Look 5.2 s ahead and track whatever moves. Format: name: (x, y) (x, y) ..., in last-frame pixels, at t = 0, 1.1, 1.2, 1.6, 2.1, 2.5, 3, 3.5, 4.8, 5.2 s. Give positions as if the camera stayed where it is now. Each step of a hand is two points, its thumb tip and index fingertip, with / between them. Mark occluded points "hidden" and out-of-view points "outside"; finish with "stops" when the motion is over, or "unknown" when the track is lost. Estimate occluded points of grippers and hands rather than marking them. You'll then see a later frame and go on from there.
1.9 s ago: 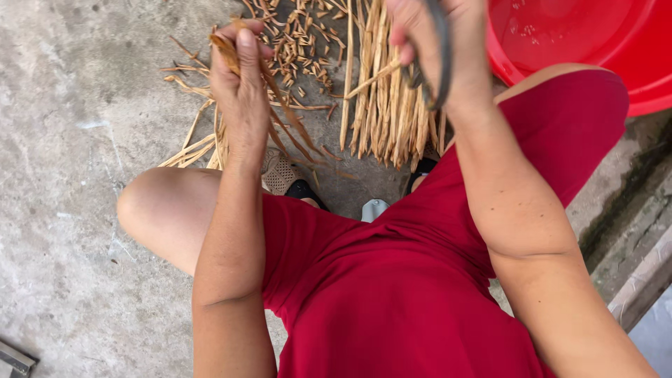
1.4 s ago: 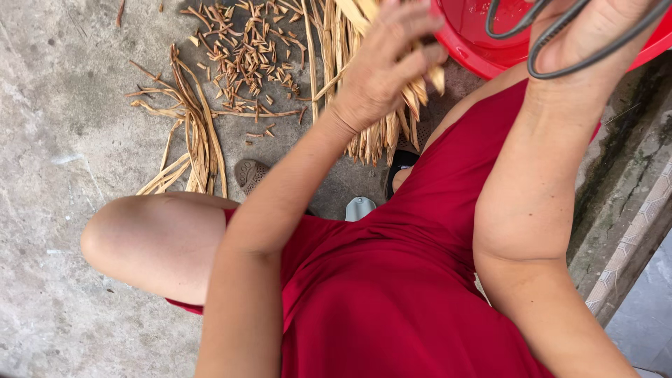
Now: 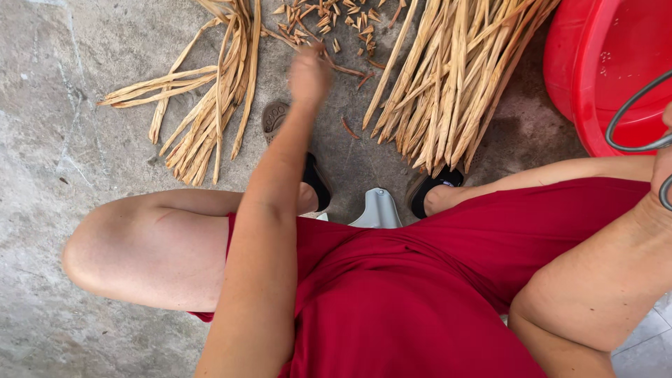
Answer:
dark metal scissors: (651, 131) outside outside (532, 83) (512, 81) (482, 78) (509, 105) (489, 110) (485, 112) (480, 107)
bunch of dried tan stalks: hidden (215, 40) (210, 22) (391, 69) (472, 90) (449, 69) (382, 58) (361, 68) (294, 88) (315, 88)
left hand: (328, 48)/(322, 36) (222, 3)/(227, 7) outside (394, 98)/(407, 88) (468, 120)/(480, 47) (470, 79)/(485, 54) (406, 37)/(429, 23) (387, 59)/(404, 53) (333, 74)/(339, 56) (359, 87)/(362, 65)
right hand: outside/(669, 109) outside outside (456, 118)/(495, 65) (443, 116)/(482, 84) (425, 119)/(467, 69) (452, 147)/(501, 74) (443, 154)/(472, 94) (454, 146)/(447, 116) (442, 136)/(446, 126)

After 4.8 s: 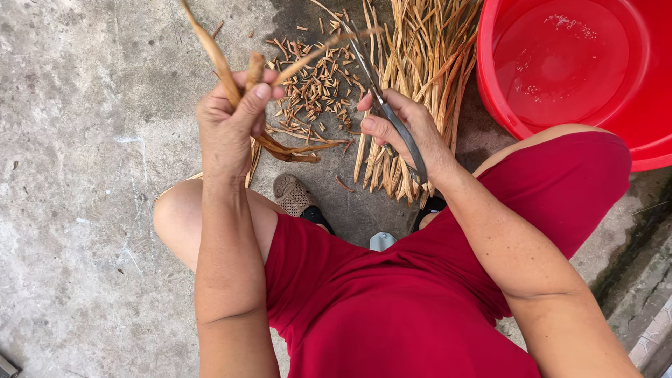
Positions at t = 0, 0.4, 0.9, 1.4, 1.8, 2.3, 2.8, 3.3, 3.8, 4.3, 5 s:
dark metal scissors: (379, 98) (379, 98) (392, 87) (401, 82) (355, 122) (370, 95) (348, 143) (357, 141) (341, 166) (417, 76) (363, 136)
bunch of dried tan stalks: (245, 97) (262, 101) (303, 122) (291, 114) (322, 105) (357, 135) (340, 138) (354, 138) (312, 97) (343, 127) (328, 104)
left hand: (264, 84)/(268, 76) (287, 95)/(290, 86) (317, 136)/(328, 125) (312, 117)/(323, 107) (352, 128)/(345, 96) (284, 77)/(293, 62) (319, 86)/(317, 82) (363, 92)/(358, 86) (300, 66)/(315, 56) (350, 120)/(363, 128) (350, 101)/(351, 90)
right hand: (363, 121)/(363, 111) (361, 123)/(366, 119) (376, 118)/(378, 96) (380, 101)/(383, 100) (338, 116)/(334, 127) (345, 129)/(353, 108) (338, 161)/(340, 135) (346, 153)/(349, 126) (336, 175)/(332, 153) (379, 94)/(396, 77) (344, 147)/(359, 125)

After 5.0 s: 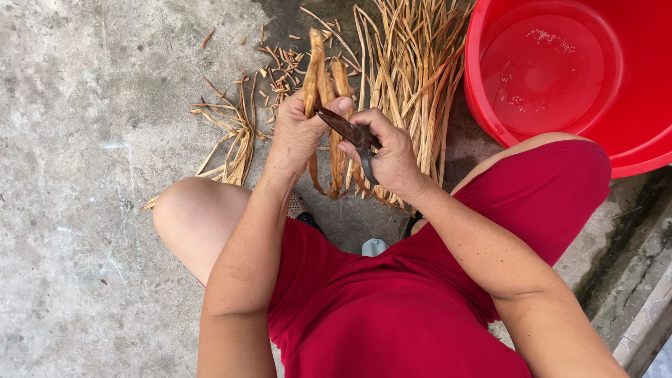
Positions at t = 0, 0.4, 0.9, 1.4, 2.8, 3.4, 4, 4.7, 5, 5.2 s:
dark metal scissors: (357, 136) (375, 118) (363, 125) (373, 114) (413, 91) (411, 100) (407, 105) (360, 133) stops
bunch of dried tan stalks: (323, 105) (306, 113) (320, 121) (330, 128) (346, 133) (348, 130) (355, 136) (319, 128) stops
left hand: (345, 102)/(346, 92) (321, 104)/(316, 90) (339, 112)/(336, 105) (345, 118)/(342, 113) (347, 121)/(358, 128) (360, 127)/(359, 124) (366, 134)/(362, 127) (330, 112)/(331, 111) (327, 111)/(328, 110) (325, 109)/(327, 110)
right hand: (339, 148)/(353, 126) (348, 144)/(362, 102) (339, 152)/(354, 116) (348, 135)/(359, 122) (380, 116)/(389, 88) (373, 126)/(386, 93) (368, 123)/(384, 99) (340, 167)/(356, 119) (339, 164)/(355, 131) (338, 163)/(353, 132)

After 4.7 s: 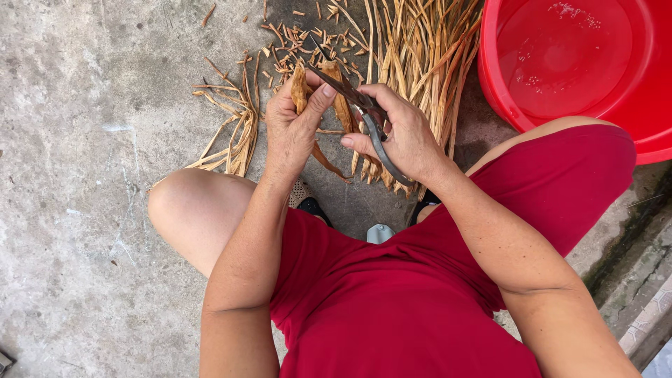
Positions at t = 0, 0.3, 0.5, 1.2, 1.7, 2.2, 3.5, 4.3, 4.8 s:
dark metal scissors: (362, 110) (362, 112) (360, 108) (336, 105) (366, 92) (361, 91) (410, 84) (359, 117) (450, 90)
bunch of dried tan stalks: (318, 105) (316, 107) (313, 104) (285, 109) (330, 110) (305, 115) (338, 132) (323, 130) (290, 118)
left hand: (330, 87)/(331, 86) (326, 85)/(328, 86) (323, 84)/(326, 85) (300, 97)/(296, 98) (336, 96)/(341, 82) (315, 98)/(322, 101) (355, 121)/(350, 110) (332, 106)/(334, 104) (294, 87)/(296, 82)
right hand: (340, 147)/(358, 95) (339, 143)/(356, 108) (339, 143)/(355, 110) (313, 135)/(328, 104) (343, 117)/(355, 85) (337, 111)/(353, 76) (370, 111)/(389, 76) (336, 149)/(355, 118) (422, 75)/(422, 71)

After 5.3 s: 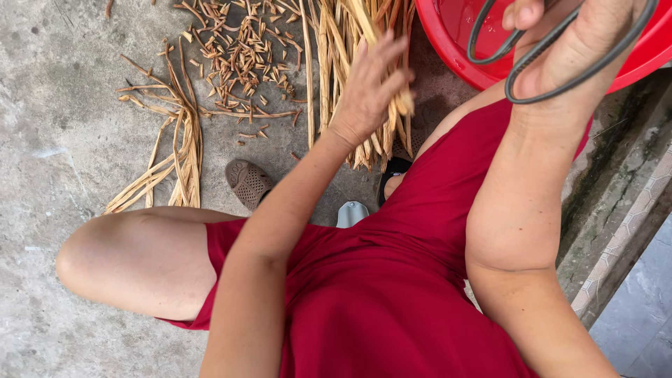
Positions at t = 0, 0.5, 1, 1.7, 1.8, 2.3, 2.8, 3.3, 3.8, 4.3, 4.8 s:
dark metal scissors: (546, 42) (529, 38) (470, 30) (403, 4) (397, 0) (310, 29) (307, 32) (274, 62) (300, 55) (305, 52) (309, 43)
bunch of dried tan stalks: hidden hidden hidden (181, 140) (168, 135) (152, 66) (277, 68) (238, 47) (204, 51) (187, 52) (196, 53)
left hand: (408, 81)/(410, 71) (370, 164)/(392, 117) (179, 139)/(170, 127) (181, 130)/(177, 131) (170, 123)/(165, 125) (146, 49)/(170, 54) (258, 79)/(269, 47) (231, 30)/(250, 29) (208, 35)/(220, 24) (191, 39)/(204, 29) (208, 47)/(217, 34)
right hand: outside/(564, 2) outside outside (380, 2)/outside outside (275, 59)/(279, 24) (272, 71)/(278, 37) (266, 105)/(262, 53) (289, 100)/(299, 54) (290, 99)/(302, 56) (290, 73)/(300, 61)

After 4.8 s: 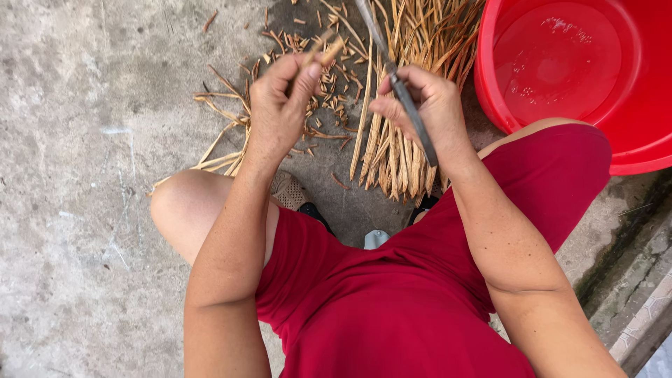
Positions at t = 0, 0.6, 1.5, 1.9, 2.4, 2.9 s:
dark metal scissors: (396, 82) (371, 80) (327, 174) (323, 187) (365, 109) (369, 105)
bunch of dried tan stalks: (304, 71) (367, 142) (265, 84) (247, 91) (320, 115) (329, 116)
left hand: (318, 68)/(325, 60) (375, 148)/(383, 139) (221, 27)/(241, 3) (218, 40)/(223, 23) (337, 100)/(325, 68) (341, 101)/(339, 77)
right hand: (374, 102)/(383, 95) (364, 101)/(357, 88) (323, 190)/(319, 165) (318, 206)/(313, 180) (339, 138)/(363, 90) (343, 135)/(371, 86)

